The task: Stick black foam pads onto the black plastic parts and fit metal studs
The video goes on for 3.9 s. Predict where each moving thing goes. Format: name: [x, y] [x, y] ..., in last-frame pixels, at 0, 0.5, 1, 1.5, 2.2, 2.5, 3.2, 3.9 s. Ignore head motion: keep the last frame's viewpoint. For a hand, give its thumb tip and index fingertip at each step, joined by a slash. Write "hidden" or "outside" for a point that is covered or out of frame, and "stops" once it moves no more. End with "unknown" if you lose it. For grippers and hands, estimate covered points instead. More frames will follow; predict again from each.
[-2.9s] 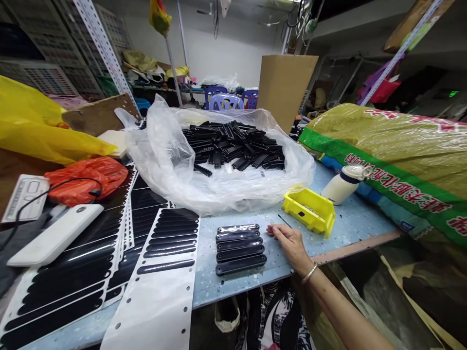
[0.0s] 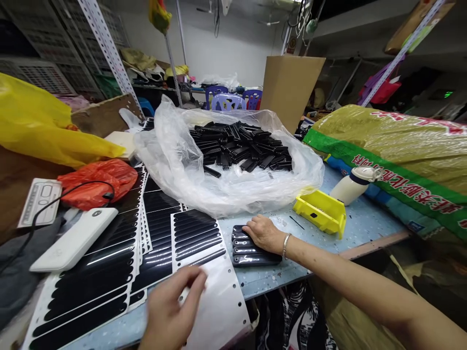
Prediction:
stack of black padded plastic parts: [255, 247] [251, 248] [258, 245] [260, 245] [261, 252] [262, 250] [263, 248] [266, 244]
right hand: [242, 228]/[250, 232] [239, 232]/[246, 233] [262, 205]/[260, 215] [262, 218]/[262, 222] [255, 219]/[253, 221] [259, 218]/[255, 223] [266, 230]/[262, 222] [280, 210]/[274, 211]

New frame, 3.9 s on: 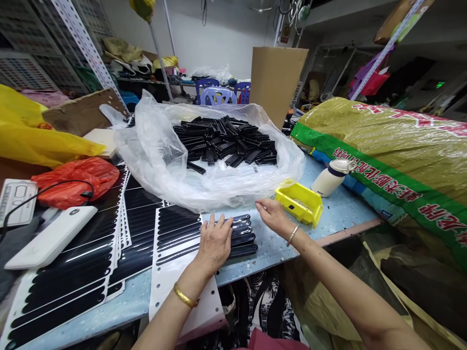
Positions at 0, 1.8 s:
stack of black padded plastic parts: [240, 236] [264, 214]
left hand: [227, 228]/[232, 218] [238, 310]/[232, 312]
right hand: [256, 204]/[252, 205] [268, 209]/[269, 213]

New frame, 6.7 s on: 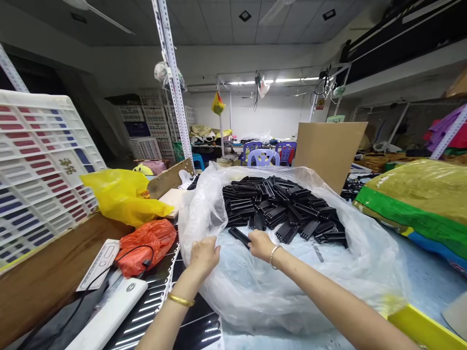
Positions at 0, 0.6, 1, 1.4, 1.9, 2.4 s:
bundle of black plastic strips: hidden hidden hidden [237, 212] [271, 272] outside
bundle of black plastic strips: [241, 236] [247, 234] [251, 232] [257, 229] [293, 239] outside
left hand: [219, 247]/[218, 241] [232, 224]/[229, 219] [233, 224]/[228, 221] [237, 220]/[234, 224] [270, 281]/[267, 290] outside
right hand: [250, 245]/[250, 246] [268, 240]/[265, 244] [254, 244]/[256, 241] [260, 230]/[262, 234] [303, 240]/[300, 245] outside

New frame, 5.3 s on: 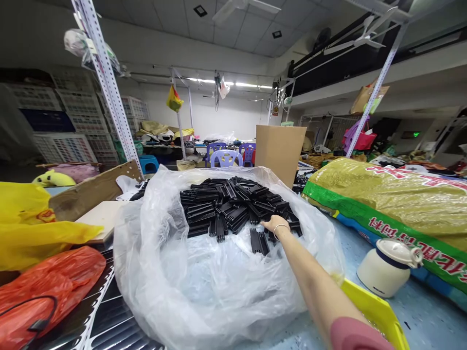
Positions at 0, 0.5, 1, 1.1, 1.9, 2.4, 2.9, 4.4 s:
bundle of black plastic strips: [271, 233] [280, 238] [275, 273] [267, 316] outside outside outside outside
right hand: [263, 224]/[270, 224] [282, 239]/[284, 234] [292, 270]/[285, 269] [293, 308]/[283, 313] outside outside outside outside

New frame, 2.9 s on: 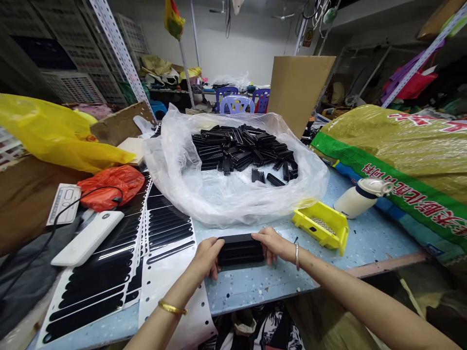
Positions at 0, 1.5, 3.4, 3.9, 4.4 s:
bundle of black plastic strips: [275, 180] [275, 180] [275, 180] [272, 178] [266, 175]
left hand: [225, 239]/[225, 247] [226, 273]/[225, 281] [225, 260]/[227, 239] [223, 247]/[216, 230] [221, 247]/[221, 235]
right hand: [251, 236]/[256, 247] [265, 266]/[267, 273] [259, 263]/[257, 246] [274, 177]/[274, 175] [270, 182]/[268, 179]

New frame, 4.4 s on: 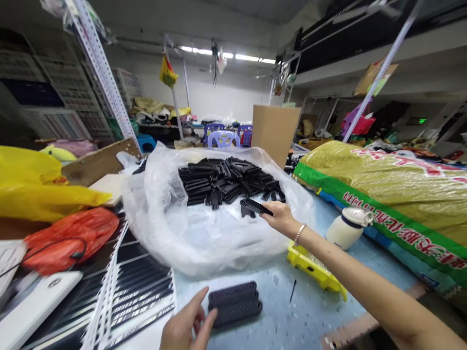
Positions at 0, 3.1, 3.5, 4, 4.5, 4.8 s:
bundle of black plastic strips: [258, 207] [235, 286] stops
bundle of black plastic strips: [247, 212] outside outside outside outside [244, 337]
left hand: [212, 310]/[211, 290] outside outside outside outside outside/[214, 322]

